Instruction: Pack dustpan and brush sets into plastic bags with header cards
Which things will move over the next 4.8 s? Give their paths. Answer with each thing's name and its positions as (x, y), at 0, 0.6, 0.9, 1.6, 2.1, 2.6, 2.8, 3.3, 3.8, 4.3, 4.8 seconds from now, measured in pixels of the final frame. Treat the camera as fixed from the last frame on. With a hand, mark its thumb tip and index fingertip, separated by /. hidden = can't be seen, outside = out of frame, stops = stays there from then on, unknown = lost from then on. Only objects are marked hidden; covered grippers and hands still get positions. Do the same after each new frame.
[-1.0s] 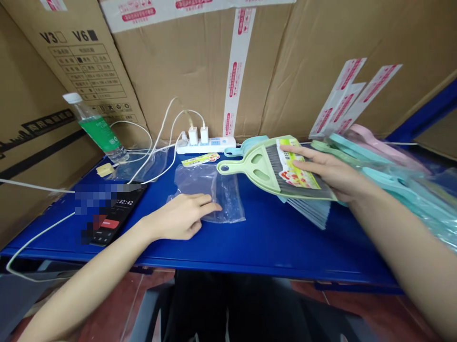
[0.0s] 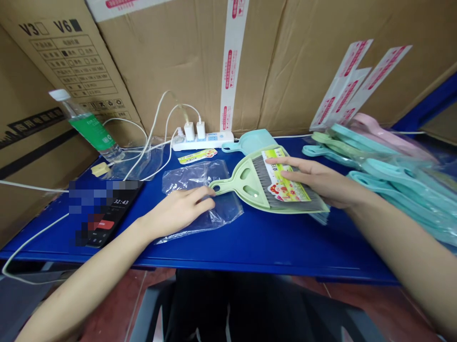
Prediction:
green dustpan and brush set with header card: (266, 181) (252, 189) (247, 194) (240, 196) (236, 198) (245, 200) (240, 201) (235, 201) (236, 201) (226, 203) (220, 204)
clear plastic bag: (202, 198) (204, 201) (205, 210) (209, 209) (204, 210) (212, 205) stops
left hand: (204, 204)/(207, 209) (208, 212)/(222, 220) (200, 198)/(218, 192) (219, 207)/(225, 186) (163, 179)/(168, 178) (183, 193)/(185, 194) (188, 196)/(180, 206) (184, 194)/(178, 204) (184, 195)/(178, 204) (175, 196)/(170, 202) (172, 194)/(170, 200)
right hand: (273, 172)/(256, 161) (259, 179)/(246, 165) (253, 186)/(239, 172) (250, 187)/(236, 173) (250, 191)/(235, 178) (256, 188)/(241, 178) (251, 192)/(237, 179) (250, 199)/(237, 187) (250, 197)/(235, 175) (251, 193)/(234, 173) (249, 197)/(233, 182)

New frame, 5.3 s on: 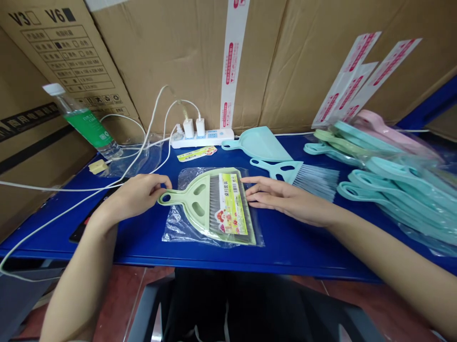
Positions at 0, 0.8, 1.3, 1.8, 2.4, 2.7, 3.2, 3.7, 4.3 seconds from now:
green dustpan and brush set with header card: (211, 204) (199, 204) (203, 206) (203, 213) (202, 212) (209, 212) (213, 207) (226, 185) (225, 184)
clear plastic bag: (212, 207) (213, 208) (217, 210) (213, 224) (214, 227) (219, 230) (221, 228) (230, 199) (227, 198)
left hand: (160, 191)/(168, 196) (157, 187)/(167, 191) (158, 205)/(180, 193) (169, 189)/(189, 186) (179, 182)/(192, 181) (188, 184)/(196, 183) (199, 252)/(212, 238) (208, 210)/(210, 208) (216, 207)/(209, 209)
right hand: (248, 196)/(235, 182) (248, 200)/(235, 184) (253, 198)/(238, 186) (264, 188)/(248, 181) (252, 205)/(232, 188) (259, 221)/(245, 205) (242, 194)/(232, 185) (259, 186)/(248, 179) (242, 198)/(245, 207)

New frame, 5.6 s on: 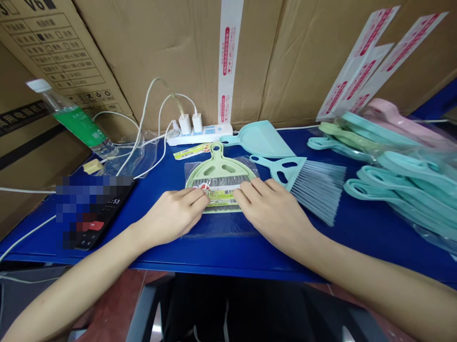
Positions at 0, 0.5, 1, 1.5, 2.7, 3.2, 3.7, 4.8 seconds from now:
left hand: (206, 205)/(202, 209) (209, 212)/(208, 212) (209, 209)/(205, 213) (209, 210)/(205, 215) (200, 210)/(217, 213) (196, 210)/(212, 216) (196, 211)/(212, 216) (195, 240)/(208, 218)
right hand: (248, 192)/(242, 203) (252, 195)/(249, 211) (248, 199)/(246, 214) (252, 201)/(248, 217) (241, 204)/(217, 212) (251, 205)/(228, 219) (257, 209)/(235, 222) (249, 203)/(231, 213)

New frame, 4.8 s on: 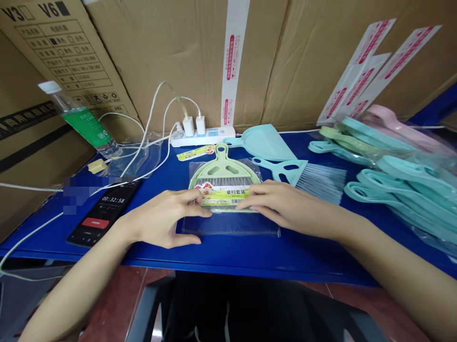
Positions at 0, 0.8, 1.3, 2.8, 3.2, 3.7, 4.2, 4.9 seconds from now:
left hand: (199, 240)/(212, 218) (203, 211)/(209, 215) (202, 214)/(208, 221) (204, 210)/(202, 217) (211, 219)/(210, 226) (209, 221)/(225, 227) (214, 208)/(213, 217) (201, 199)/(199, 201)
right hand: (253, 203)/(234, 213) (261, 205)/(239, 218) (253, 245)/(246, 229) (248, 211)/(249, 219) (241, 216)/(245, 230) (242, 217)/(233, 225) (244, 210)/(250, 223) (248, 203)/(234, 204)

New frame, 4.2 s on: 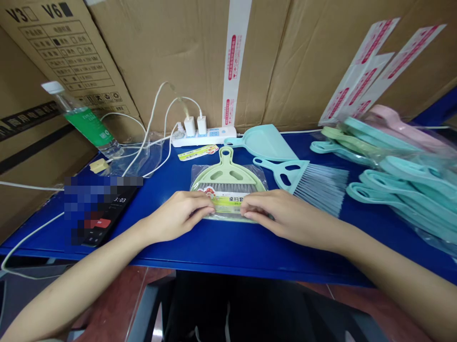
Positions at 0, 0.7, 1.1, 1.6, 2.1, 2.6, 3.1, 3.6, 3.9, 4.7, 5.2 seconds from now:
left hand: (215, 208)/(214, 217) (203, 198)/(200, 201) (199, 193)/(197, 197) (200, 200)/(196, 202) (191, 194)/(195, 201) (203, 204)/(223, 206) (205, 207)/(219, 210) (205, 208)/(223, 208) (203, 209)/(224, 208) (201, 207)/(220, 208) (190, 197)/(209, 205)
right hand: (245, 210)/(251, 223) (249, 203)/(235, 204) (253, 195)/(237, 195) (255, 204)/(244, 207) (253, 202)/(240, 206) (262, 210)/(228, 212) (262, 208)/(231, 211) (262, 210)/(231, 212) (262, 209)/(231, 212) (263, 210)/(236, 215) (264, 207)/(245, 215)

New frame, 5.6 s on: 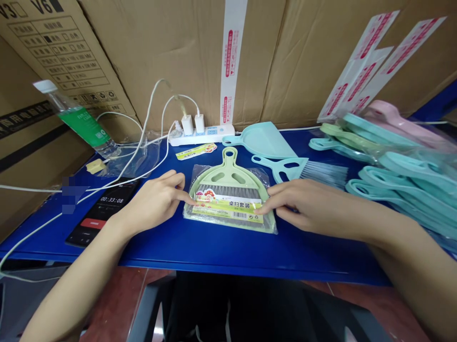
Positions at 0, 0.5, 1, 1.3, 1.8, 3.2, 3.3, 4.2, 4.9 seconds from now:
left hand: (180, 192)/(198, 205) (174, 192)/(192, 204) (181, 194)/(191, 204) (188, 197)/(191, 205) (200, 200)/(191, 206) (198, 204)/(208, 206) (192, 202)/(203, 199) (186, 202)/(193, 206) (187, 203)/(194, 205)
right hand: (273, 205)/(255, 218) (278, 204)/(266, 218) (268, 201)/(272, 217) (257, 204)/(278, 216) (257, 202)/(283, 210) (254, 207)/(244, 216) (257, 208)/(247, 216) (269, 205)/(266, 217) (266, 204)/(265, 214)

